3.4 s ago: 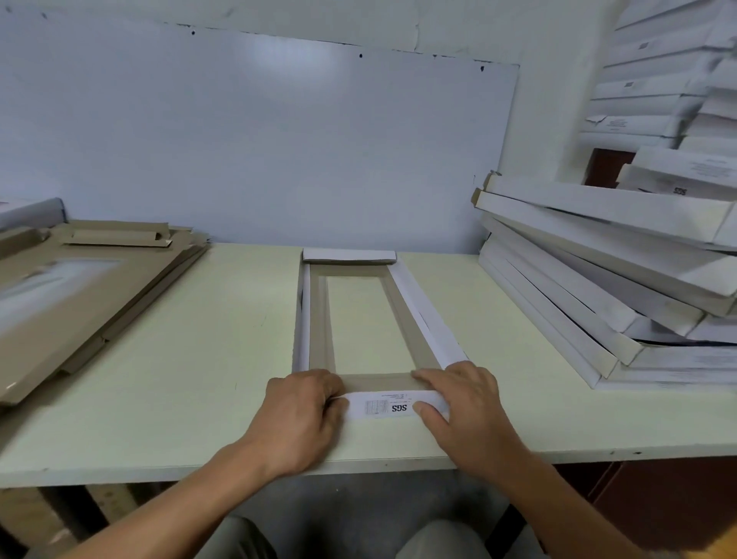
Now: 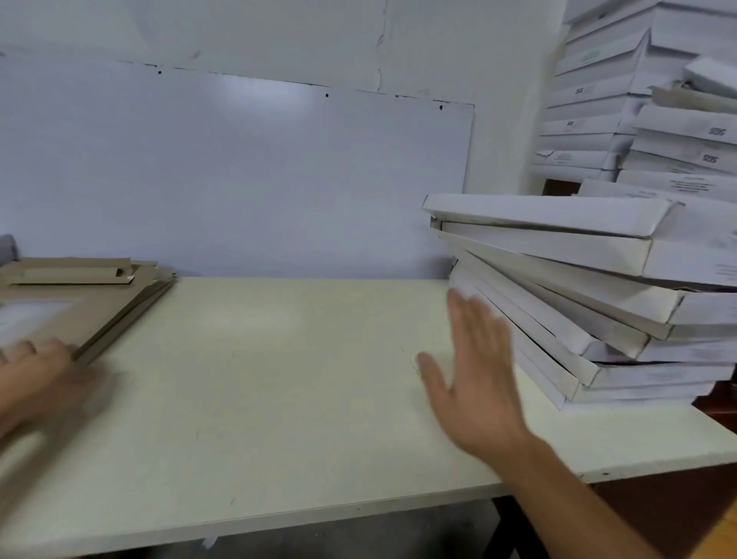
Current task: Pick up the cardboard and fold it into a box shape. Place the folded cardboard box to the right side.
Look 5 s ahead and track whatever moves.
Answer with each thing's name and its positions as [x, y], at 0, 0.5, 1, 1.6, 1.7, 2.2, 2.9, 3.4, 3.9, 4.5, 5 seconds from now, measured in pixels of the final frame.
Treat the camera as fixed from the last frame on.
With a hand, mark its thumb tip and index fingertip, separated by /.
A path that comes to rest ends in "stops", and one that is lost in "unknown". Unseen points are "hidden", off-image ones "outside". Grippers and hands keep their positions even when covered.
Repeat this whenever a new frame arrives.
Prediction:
brown and white cardboard box blank with window: [29, 319] [45, 320] [53, 320] [277, 368] [281, 371] [293, 370] [293, 371] [294, 370] [294, 372] [304, 370] [344, 370]

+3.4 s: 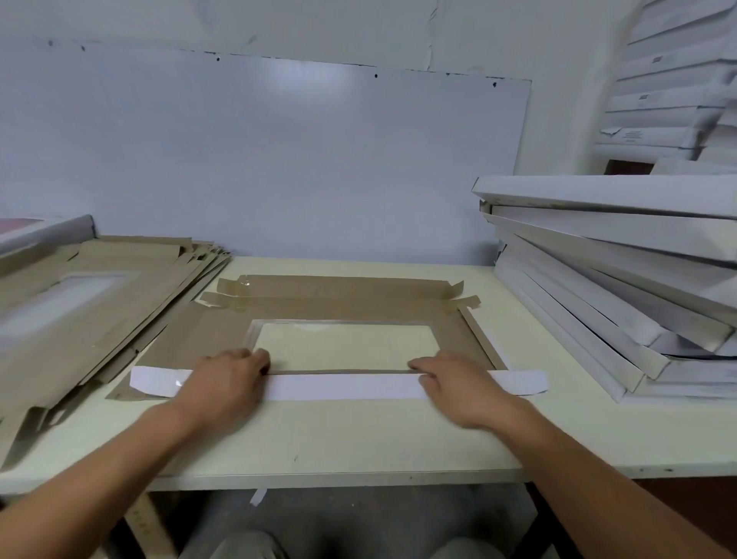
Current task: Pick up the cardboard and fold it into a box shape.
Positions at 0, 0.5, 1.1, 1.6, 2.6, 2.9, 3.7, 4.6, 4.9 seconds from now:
brown and white cardboard box blank with window: [346, 346] [346, 347] [359, 344] [396, 347] [362, 344] [352, 348] stops
left hand: [259, 368]/[265, 366] [270, 397]/[263, 354] [347, 426]/[344, 355] [365, 519]/[370, 492] [300, 361]/[301, 369] [356, 423]/[349, 368] [260, 422]/[278, 396] [324, 395]/[317, 355] [263, 389]/[247, 348]
right hand: [421, 370]/[408, 361] [421, 387]/[428, 354] [424, 416]/[457, 419] [299, 390]/[294, 402] [414, 395]/[437, 390] [344, 382]/[341, 383] [461, 390]/[448, 354] [390, 381]/[390, 351] [474, 375]/[473, 349]

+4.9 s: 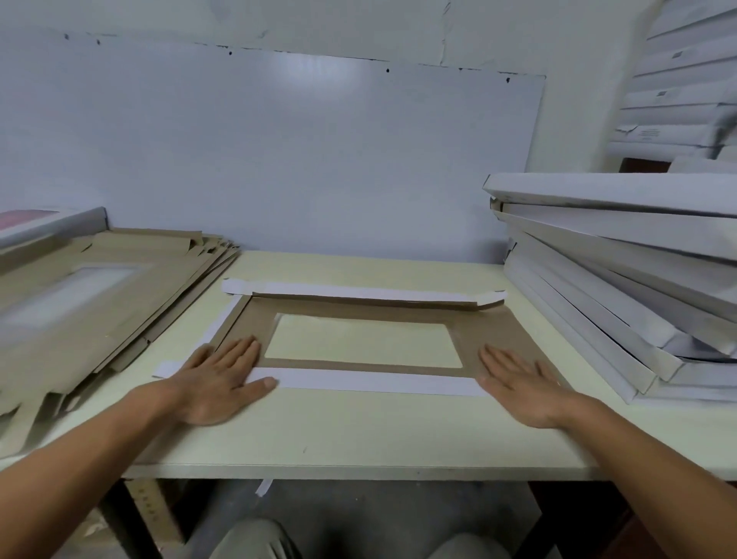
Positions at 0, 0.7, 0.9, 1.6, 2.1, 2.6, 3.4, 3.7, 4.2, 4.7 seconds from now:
brown and white cardboard box blank with window: [363, 342] [358, 330] [364, 324] [382, 325] [384, 327] [384, 328] [382, 326] [383, 326] [378, 332] [357, 340]
left hand: [273, 381]/[257, 340] [348, 421]/[360, 345] [360, 490]/[360, 349] [330, 394]/[306, 403] [340, 418]/[351, 399] [319, 435]/[289, 431] [383, 433]/[364, 375] [356, 452]/[331, 377] [376, 407]/[390, 407] [229, 343]/[263, 339]
right hand: [482, 373]/[482, 347] [398, 407]/[386, 402] [330, 384]/[310, 391] [429, 405]/[425, 413] [364, 438]/[366, 398] [429, 443]/[433, 393] [370, 408]/[379, 367] [412, 415]/[426, 366] [492, 357]/[456, 354] [466, 370]/[476, 365]

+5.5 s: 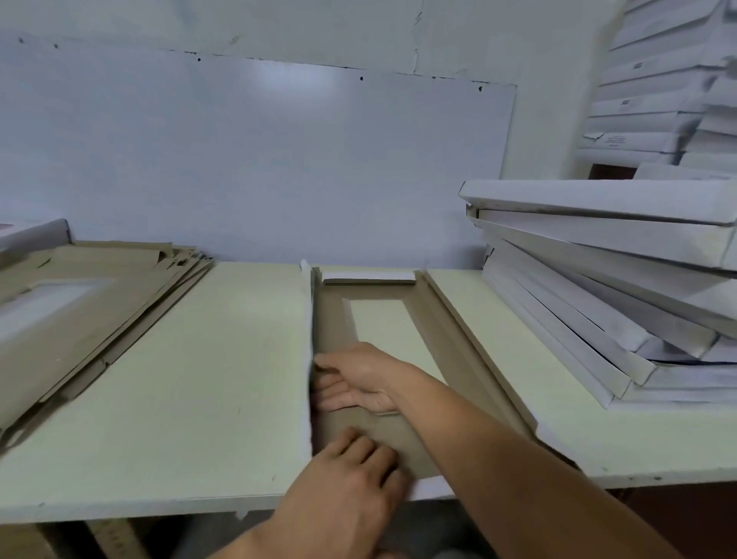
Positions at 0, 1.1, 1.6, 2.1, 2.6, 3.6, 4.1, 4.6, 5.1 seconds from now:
brown and white cardboard box blank with window: [391, 348] [380, 353] [381, 354] [380, 354] [378, 358] stops
left hand: [391, 512]/[391, 503] [333, 470]/[308, 448] [321, 503]/[271, 455] [255, 425]/[272, 365] [253, 507]/[285, 425] [289, 447]/[299, 440] [298, 441]/[295, 450] [304, 446]/[290, 453] [310, 445]/[292, 459]
right hand: [316, 365]/[312, 378] [342, 480]/[366, 408] [429, 469]/[445, 407] [364, 413]/[388, 435] [335, 501]/[347, 480] [370, 485]/[377, 488] [490, 365]/[502, 408] [481, 441]/[475, 462] [556, 501]/[482, 462]

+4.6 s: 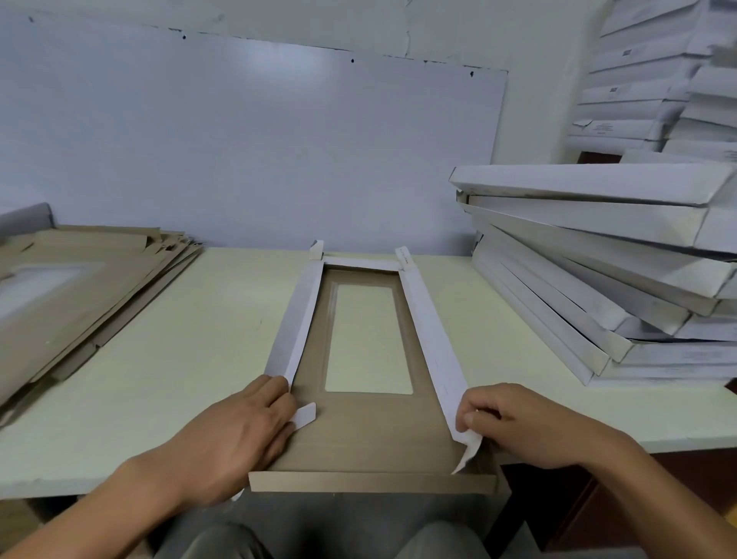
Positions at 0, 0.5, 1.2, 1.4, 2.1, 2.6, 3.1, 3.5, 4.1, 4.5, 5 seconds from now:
brown and white cardboard box blank with window: [367, 339] [367, 339] [358, 336] [359, 336] [358, 337] [358, 336] [358, 338] [360, 338] [327, 338] [338, 355] [313, 332]
left hand: [296, 420]/[283, 429] [303, 420]/[285, 433] [304, 418]/[336, 387] [302, 427]/[284, 435] [293, 406]/[282, 428] [305, 387]/[294, 406] [302, 389]/[312, 387] [325, 385]/[296, 415] [300, 446]/[318, 438] [188, 443]/[210, 432] [175, 334]/[201, 315]
right hand: [467, 415]/[462, 434] [537, 468]/[468, 434] [446, 415]/[445, 426] [445, 421]/[448, 416] [460, 410]/[476, 439] [444, 397]/[462, 422] [432, 432]/[439, 428] [429, 425]/[447, 439] [380, 457]/[383, 432] [423, 374]/[410, 375] [394, 382]/[422, 379]

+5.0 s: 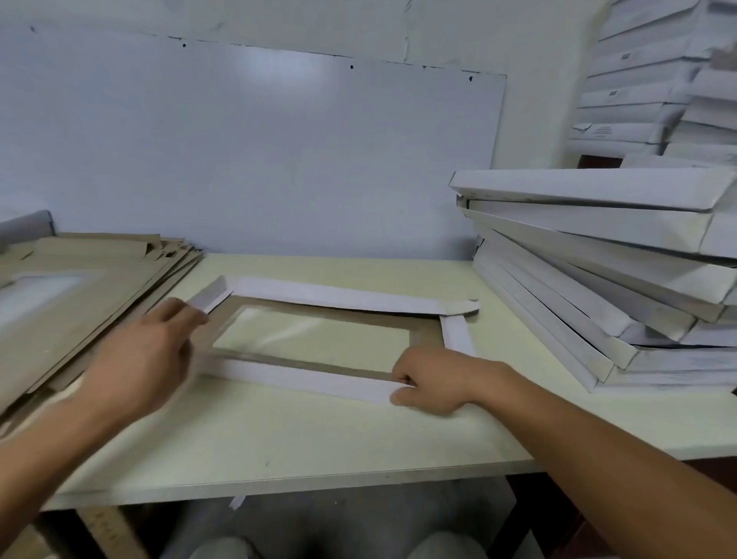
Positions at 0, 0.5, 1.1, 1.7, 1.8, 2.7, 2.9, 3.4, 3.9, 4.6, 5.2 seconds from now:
brown and white cardboard box blank with window: [313, 340] [319, 317] [333, 317] [351, 321] [354, 321] [366, 320] [369, 324] [376, 325] [373, 324] stops
left hand: [175, 343]/[201, 324] [315, 450]/[356, 395] [291, 406]/[300, 392] [306, 407]/[306, 402] [310, 397]/[313, 396] [331, 392]/[319, 411] [323, 386]/[328, 387] [346, 440]/[330, 401] [349, 457]/[331, 401] [349, 460]/[334, 402] [330, 400]/[321, 410]
right hand: [396, 391]/[424, 388] [321, 371]/[319, 372] [364, 414]/[361, 388] [387, 442]/[381, 440] [386, 445]/[379, 444] [488, 379]/[469, 383] [451, 392]/[471, 405] [480, 427]/[470, 418] [477, 428]/[464, 411] [463, 382]/[486, 402] [457, 389]/[441, 386]

